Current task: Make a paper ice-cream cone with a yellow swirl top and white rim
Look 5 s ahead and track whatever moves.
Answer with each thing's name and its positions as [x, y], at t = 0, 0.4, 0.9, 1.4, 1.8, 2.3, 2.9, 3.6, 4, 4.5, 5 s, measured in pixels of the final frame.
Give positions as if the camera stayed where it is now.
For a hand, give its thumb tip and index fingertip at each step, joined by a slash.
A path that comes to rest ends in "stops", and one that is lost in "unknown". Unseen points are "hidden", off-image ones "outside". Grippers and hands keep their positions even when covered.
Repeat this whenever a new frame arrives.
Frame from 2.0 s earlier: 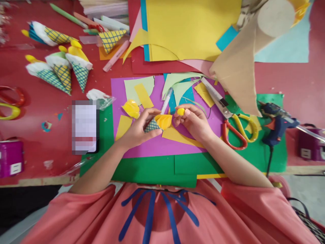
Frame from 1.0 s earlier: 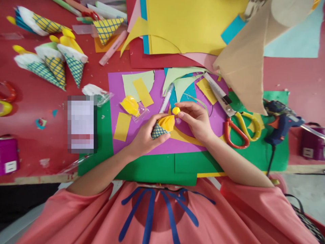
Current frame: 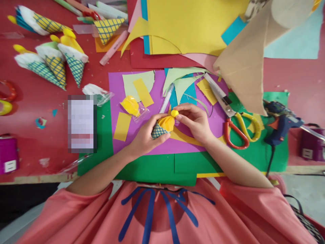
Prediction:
small yellow clay ball: [175, 113] [174, 114] [174, 112] [179, 118] [178, 117] [177, 115] [178, 115] [180, 112] [181, 113] [185, 120] [182, 115]
left hand: [171, 134]/[168, 116] [171, 134]/[168, 116] [166, 131]/[168, 115] [163, 126]/[169, 126] [162, 124]/[169, 125] [162, 124]/[169, 123] [167, 132]/[164, 115] [165, 129]/[168, 112] [165, 130]/[168, 110] [171, 138]/[172, 115] [166, 132]/[169, 114]
right hand: [176, 116]/[175, 111] [175, 118]/[173, 112] [185, 110]/[176, 99] [179, 120]/[172, 114] [178, 122]/[170, 110] [178, 118]/[172, 110] [178, 116]/[172, 109] [180, 112]/[174, 110] [189, 108]/[177, 99] [203, 132]/[179, 96] [184, 120]/[178, 107]

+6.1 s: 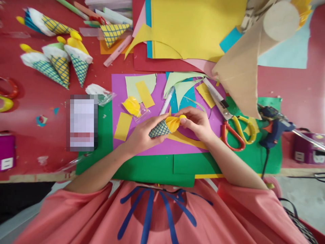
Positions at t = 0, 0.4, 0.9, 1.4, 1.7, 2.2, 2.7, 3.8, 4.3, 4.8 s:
green crosshatched paper cone with yellow swirl: [165, 127] [164, 127] [166, 123] [165, 123] [164, 123] [167, 123] [170, 127] [171, 128] [168, 122] [157, 110]
small yellow clay ball: [182, 118] [183, 117] [184, 114] [185, 114] [185, 114] [184, 108] [185, 111] [185, 111] [174, 101] [165, 86]
left hand: [166, 134]/[169, 115] [165, 133]/[170, 114] [166, 131]/[166, 112] [166, 131]/[166, 114] [165, 131]/[165, 113] [161, 119]/[170, 120] [165, 122]/[175, 127] [166, 123]/[176, 130] [165, 121]/[171, 122] [154, 116]/[150, 101]
right hand: [179, 119]/[176, 117] [183, 119]/[175, 109] [183, 115]/[178, 111] [183, 116]/[180, 110] [183, 116]/[180, 110] [184, 116]/[177, 107] [189, 112]/[181, 103] [189, 113]/[183, 102] [187, 117]/[181, 97] [173, 122]/[172, 114]

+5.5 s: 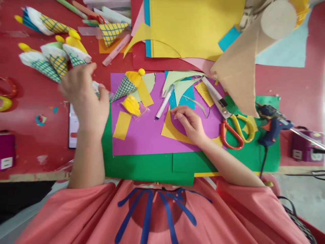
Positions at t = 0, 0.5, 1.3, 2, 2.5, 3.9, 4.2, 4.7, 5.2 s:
small clear plastic bag: [103, 92] [98, 85] [166, 116] [163, 117] [162, 122] [167, 128] [166, 130] [167, 125] [162, 127]
lump of white clay: [96, 87] [97, 84] [173, 117] [169, 116] [167, 121] [169, 122] [167, 123] [164, 119] [164, 120]
left hand: [108, 91]/[101, 68] [93, 88]/[98, 76] [158, 110]/[158, 110] [167, 119]/[163, 115] [170, 126]/[171, 119] [170, 124]/[169, 119] [170, 123]/[166, 121] [168, 119]/[161, 118] [162, 113]/[158, 118]
right hand: [178, 114]/[175, 120] [177, 114]/[172, 118] [171, 123]/[168, 111] [172, 123]/[170, 111] [172, 121]/[170, 120] [173, 117]/[171, 118] [172, 120]/[170, 123] [175, 117]/[172, 117] [171, 120]/[172, 121]

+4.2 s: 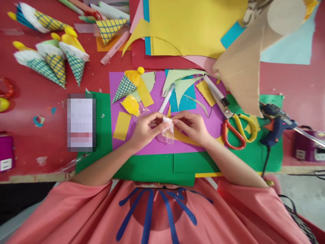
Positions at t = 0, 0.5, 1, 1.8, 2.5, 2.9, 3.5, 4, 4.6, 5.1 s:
small clear plastic bag: [167, 131] [167, 126] [162, 129] [166, 126] [168, 125] [168, 129] [169, 125] [170, 128] [166, 112] [164, 113]
lump of white clay: [168, 124] [165, 120] [164, 122] [163, 120] [166, 118] [167, 122] [169, 121] [166, 122] [163, 115] [164, 116]
left hand: [170, 123]/[167, 122] [168, 119]/[161, 118] [162, 114]/[159, 118] [158, 114]/[156, 118] [169, 120]/[162, 119] [172, 124]/[160, 126] [168, 118]/[162, 119] [171, 124]/[168, 122] [162, 111]/[152, 113] [161, 112]/[160, 111]
right hand: [172, 121]/[171, 123] [175, 118]/[173, 117] [172, 121]/[172, 121] [175, 115]/[177, 120] [173, 118]/[175, 123] [171, 122]/[173, 124] [175, 119]/[175, 120] [168, 126]/[173, 126] [183, 113]/[182, 112] [178, 116]/[179, 114]

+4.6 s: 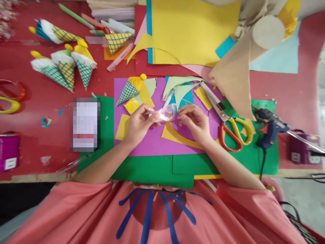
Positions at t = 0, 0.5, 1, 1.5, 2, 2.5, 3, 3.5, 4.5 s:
small clear plastic bag: [166, 114] [164, 115] [164, 119] [166, 121] [169, 117] [169, 119] [166, 119] [172, 115] [158, 107]
lump of white clay: [164, 117] [164, 118] [165, 121] [167, 122] [167, 121] [167, 121] [168, 121] [172, 117] [192, 108]
left hand: [162, 113]/[153, 115] [161, 114]/[160, 113] [164, 117]/[159, 116] [166, 119]/[161, 119] [162, 116]/[161, 110] [161, 113]/[158, 113] [166, 119]/[158, 116] [160, 114]/[159, 112] [147, 108]/[142, 101]
right hand: [181, 115]/[181, 115] [177, 118]/[178, 117] [175, 122]/[174, 120] [180, 125]/[170, 124] [180, 118]/[174, 117] [175, 121]/[172, 122] [170, 125]/[167, 121] [176, 120]/[177, 118] [197, 103]/[197, 107]

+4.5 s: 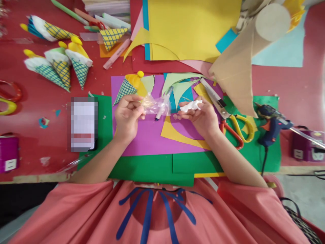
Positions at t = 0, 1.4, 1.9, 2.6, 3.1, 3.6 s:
small clear plastic bag: [156, 106] [110, 74] [111, 69] [109, 69] stops
lump of white clay: [191, 106] [185, 113] [174, 119] [161, 125] [149, 116] [153, 125]
left hand: [144, 107]/[139, 100] [96, 80]/[90, 78] [112, 91]/[98, 75] [169, 130]/[172, 115] [149, 112]/[156, 118] [151, 107]/[158, 130]
right hand: [196, 101]/[196, 105] [186, 106]/[179, 109] [204, 91]/[201, 118] [182, 114]/[160, 119] [205, 99]/[195, 119] [189, 117]/[183, 105]

